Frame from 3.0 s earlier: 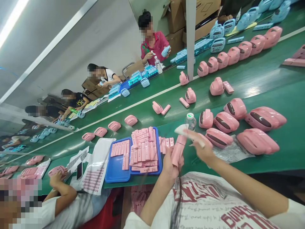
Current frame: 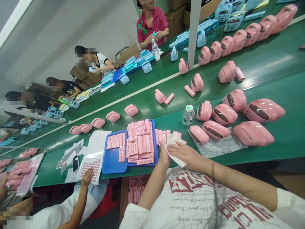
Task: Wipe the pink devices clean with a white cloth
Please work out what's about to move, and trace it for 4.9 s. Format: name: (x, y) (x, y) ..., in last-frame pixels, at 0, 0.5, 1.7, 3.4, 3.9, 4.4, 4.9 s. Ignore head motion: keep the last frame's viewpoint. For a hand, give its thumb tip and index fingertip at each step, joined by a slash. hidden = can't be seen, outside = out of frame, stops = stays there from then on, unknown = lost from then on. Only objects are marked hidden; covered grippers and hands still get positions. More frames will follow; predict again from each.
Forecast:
white cloth: (175, 149) (191, 128) (175, 140) (203, 123) (184, 112) (199, 107) (215, 101)
clear plastic bottle: (188, 115) (188, 115) (188, 115) (188, 115) (188, 115) (191, 118) (193, 122)
pink speaker with handle: (132, 110) (132, 110) (132, 110) (132, 110) (141, 99) (146, 101) (153, 124)
slim pink stick device: (158, 144) (174, 148) (173, 156) (174, 142) stops
right hand: (176, 155)/(168, 148) (195, 126)/(189, 125) (178, 152)/(169, 143) (209, 119)/(204, 124) (185, 115)/(181, 109) unknown

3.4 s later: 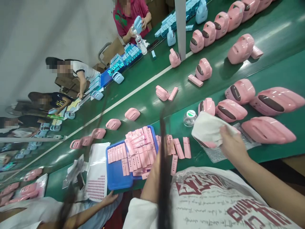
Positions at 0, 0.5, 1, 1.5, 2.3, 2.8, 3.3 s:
white cloth: (210, 129) (186, 119) (202, 111) (221, 101) (167, 152) (173, 158) (184, 145)
clear plastic bottle: (190, 118) (190, 118) (193, 122) (197, 125) (183, 125) stops
pink speaker with handle: (132, 114) (134, 114) (141, 126) (153, 161) (163, 164) (166, 168) (169, 172)
left hand: (173, 140)/(171, 135) (133, 115)/(129, 112) (132, 124)/(130, 121) (148, 151)/(140, 152) (155, 150)/(149, 152) unknown
right hand: (217, 126)/(211, 129) (187, 122)/(182, 117) unknown

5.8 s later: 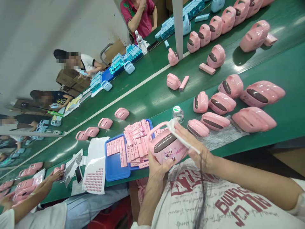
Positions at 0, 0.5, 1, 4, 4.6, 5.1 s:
white cloth: (180, 134) (174, 131) (185, 143) (160, 132) (139, 126) (161, 135)
pink speaker with handle: (167, 145) (177, 153) (182, 155) (145, 102) stops
pink speaker with handle: (122, 113) (122, 113) (122, 113) (124, 110) (109, 138) (117, 166)
left hand: (172, 159)/(160, 141) (168, 164)/(169, 148) (186, 169)/(176, 146) (126, 113)/(127, 111) (132, 126)/(129, 127) (138, 135)/(136, 134)
right hand: (184, 154)/(171, 135) (185, 130)/(172, 138) (174, 134)/(175, 138) (158, 127)/(157, 129) (141, 132)/(133, 124) (156, 142)/(146, 132)

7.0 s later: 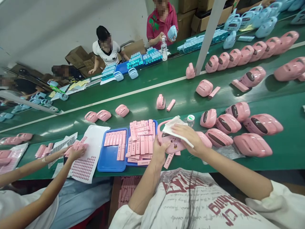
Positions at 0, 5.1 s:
white cloth: (175, 128) (187, 144)
pink speaker with handle: (172, 137) (238, 156)
left hand: (170, 141)/(166, 133) (142, 125)/(139, 125)
right hand: (180, 142)/(171, 134) (189, 139)/(185, 139)

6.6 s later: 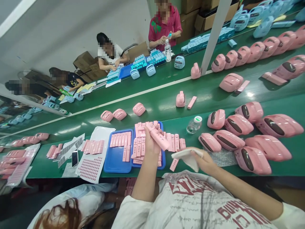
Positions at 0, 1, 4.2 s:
white cloth: (188, 158) (188, 153) (176, 131)
slim pink stick device: (158, 136) (177, 141) hidden
left hand: (146, 124)/(154, 125) (177, 143)/(179, 135) (166, 127)/(176, 130)
right hand: (189, 150)/(180, 150) (190, 149)/(185, 152) (175, 149)/(168, 137)

